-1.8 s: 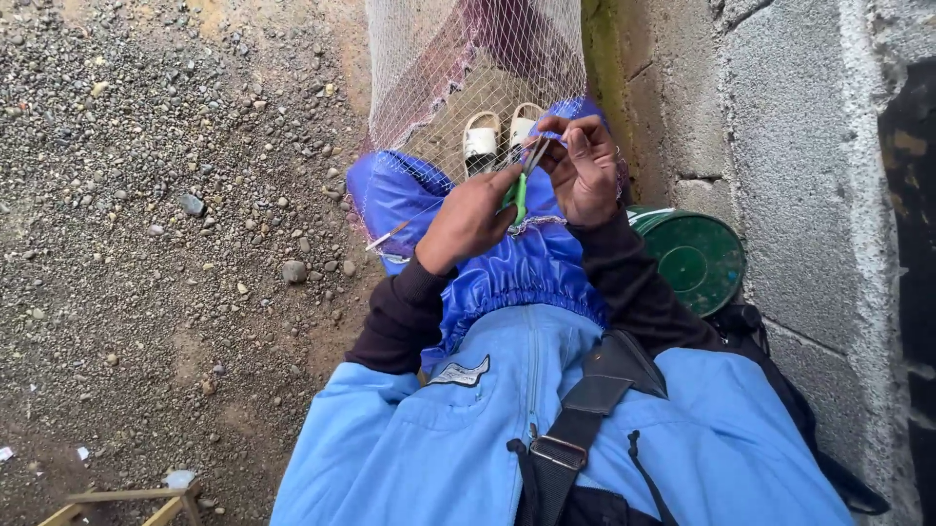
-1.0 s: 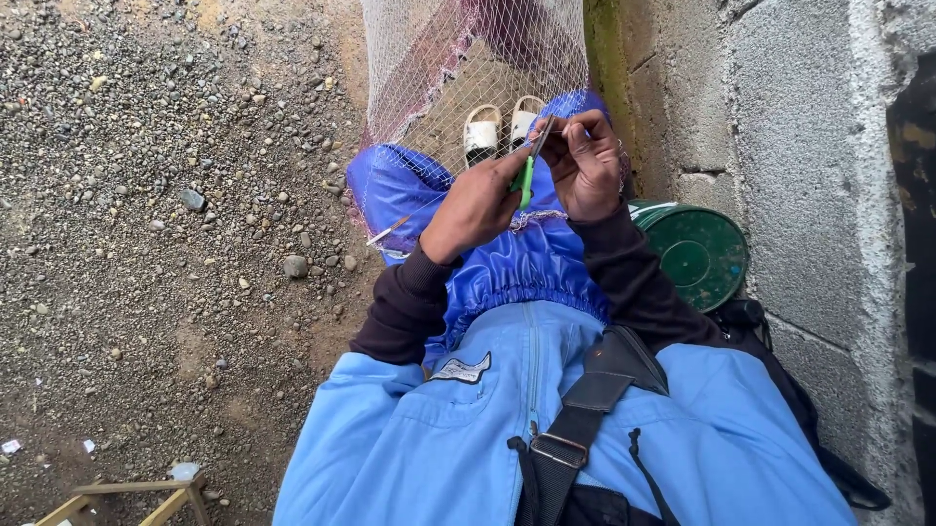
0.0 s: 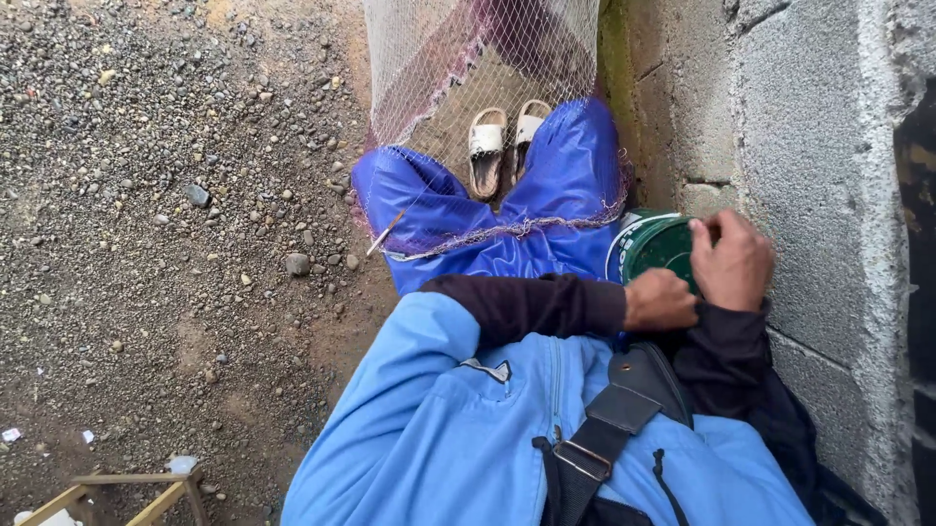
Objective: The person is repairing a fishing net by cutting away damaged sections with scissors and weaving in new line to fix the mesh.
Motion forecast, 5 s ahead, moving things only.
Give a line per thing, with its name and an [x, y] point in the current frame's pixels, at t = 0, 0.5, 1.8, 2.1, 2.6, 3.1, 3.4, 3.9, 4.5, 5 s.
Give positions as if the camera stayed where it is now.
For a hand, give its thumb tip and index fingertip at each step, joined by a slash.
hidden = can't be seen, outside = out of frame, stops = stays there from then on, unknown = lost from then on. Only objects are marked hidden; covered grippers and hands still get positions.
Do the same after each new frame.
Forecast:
green-handled scissors: [599, 262] [625, 301] hidden hidden hidden hidden hidden hidden hidden hidden
thin netting needle: [385, 234] [385, 234] hidden hidden hidden [507, 173] [463, 202] [384, 253] [469, 247] [515, 243]
white and purple fishing net: [486, 99] [486, 99] [454, 91] [463, 87] [468, 88] [456, 95] [462, 97] [469, 99] [481, 98] [481, 98]
left hand: [683, 310]/[675, 314] [439, 222]/[442, 210] [426, 102]/[420, 99] [430, 74]/[420, 92] [470, 101]/[446, 73] [563, 221]/[567, 219] [476, 229]/[497, 214] [506, 315]/[498, 325] [488, 222]/[490, 187] [513, 241]/[521, 208]
right hand: [700, 223]/[712, 234] [576, 209]/[583, 195] [444, 181]/[446, 182] [441, 167]/[430, 161] [437, 174]/[434, 172] [483, 155]/[481, 155] [510, 132]/[504, 131] [503, 134]/[503, 130] [500, 135]/[503, 132] [515, 110]/[526, 68]

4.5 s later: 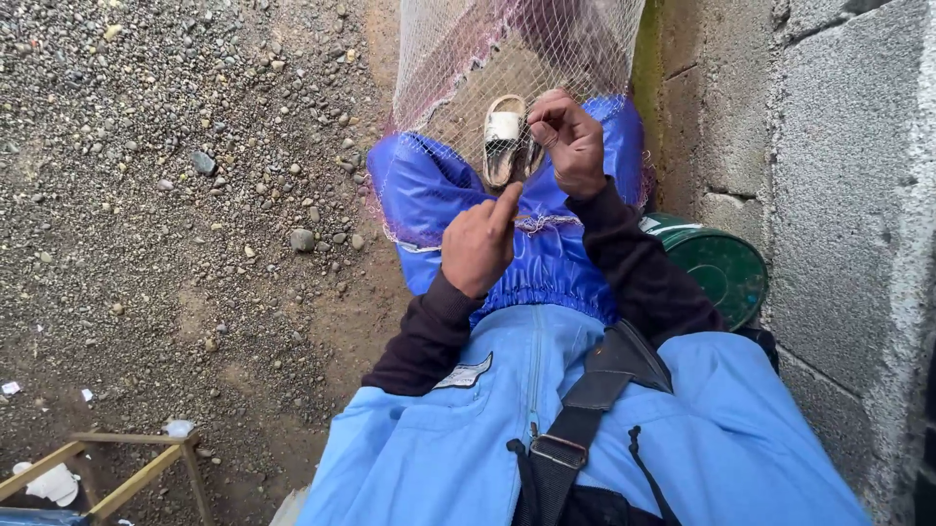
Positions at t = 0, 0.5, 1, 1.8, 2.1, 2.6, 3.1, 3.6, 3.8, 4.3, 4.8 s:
thin netting needle: [496, 244] [537, 242] hidden hidden hidden [550, 261] [533, 202] [508, 119] [508, 116] [509, 106] [504, 108]
left hand: [510, 217]/[515, 181] [534, 238]/[546, 205] [516, 232]/[526, 204] [519, 228]/[530, 196] [522, 229]/[533, 200] [547, 258]/[568, 229] [448, 197]/[444, 164] [492, 118]/[488, 109] [489, 105]/[481, 102] [489, 92]/[481, 90] [531, 106]/[550, 79]
right hand: [530, 128]/[534, 126] [547, 103]/[563, 60] [535, 105]/[540, 78] [542, 113]/[544, 97] [543, 117]/[542, 99] [528, 135]/[529, 115] [538, 114]/[540, 108] [524, 111]/[525, 105] [524, 123]/[531, 108] [520, 125]/[526, 112] [526, 119]/[524, 112]

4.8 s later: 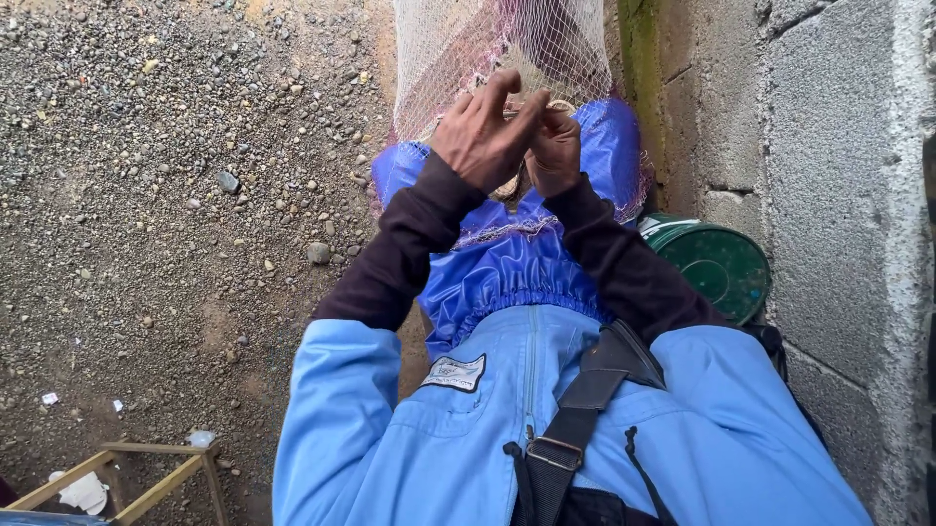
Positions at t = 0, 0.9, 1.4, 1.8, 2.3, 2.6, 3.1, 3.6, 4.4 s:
thin netting needle: [500, 115] [494, 119] [501, 172] hidden hidden hidden hidden hidden hidden
left hand: [527, 112]/[544, 85] [484, 123]/[488, 121] [542, 186]/[536, 177] [546, 261]/[554, 247] [494, 210]/[502, 182] [513, 216]/[522, 189] [512, 214]/[527, 190] [505, 212]/[512, 183] [521, 215]/[530, 182]
right hand: [523, 125]/[520, 118] [523, 116]/[525, 111] [522, 117]/[523, 116] [532, 110]/[533, 107] [529, 121]/[530, 111] [520, 125]/[523, 116] [524, 116]/[525, 117] [520, 121]/[525, 97] [523, 115]/[529, 89]

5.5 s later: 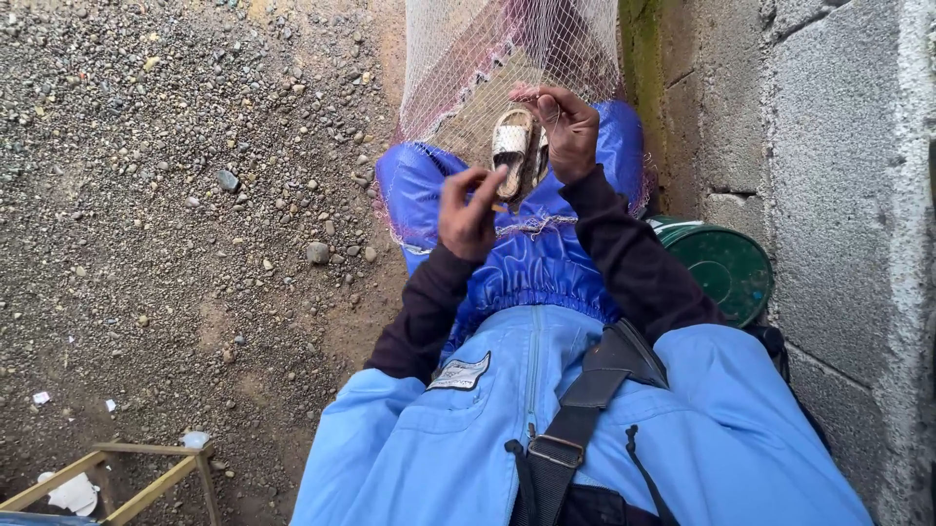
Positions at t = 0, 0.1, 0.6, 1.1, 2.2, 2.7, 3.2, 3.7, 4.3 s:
thin netting needle: hidden hidden hidden [494, 95] [470, 108] [543, 190] [484, 212] [512, 225] [521, 225]
left hand: [493, 188]/[502, 168] [501, 167]/[496, 135] [492, 95]/[486, 94] [497, 95]/[496, 85] [522, 124]/[515, 115] [565, 229]/[593, 222] [508, 205]/[517, 175] [536, 223]/[553, 202] [554, 231]/[562, 198]
right hand: [539, 105]/[533, 93] [536, 106]/[532, 94] [527, 109]/[522, 96] [525, 114]/[520, 104] [538, 109]/[528, 96] [534, 112]/[522, 102] [531, 110]/[523, 93] [523, 112]/[520, 110] [543, 106]/[525, 94]

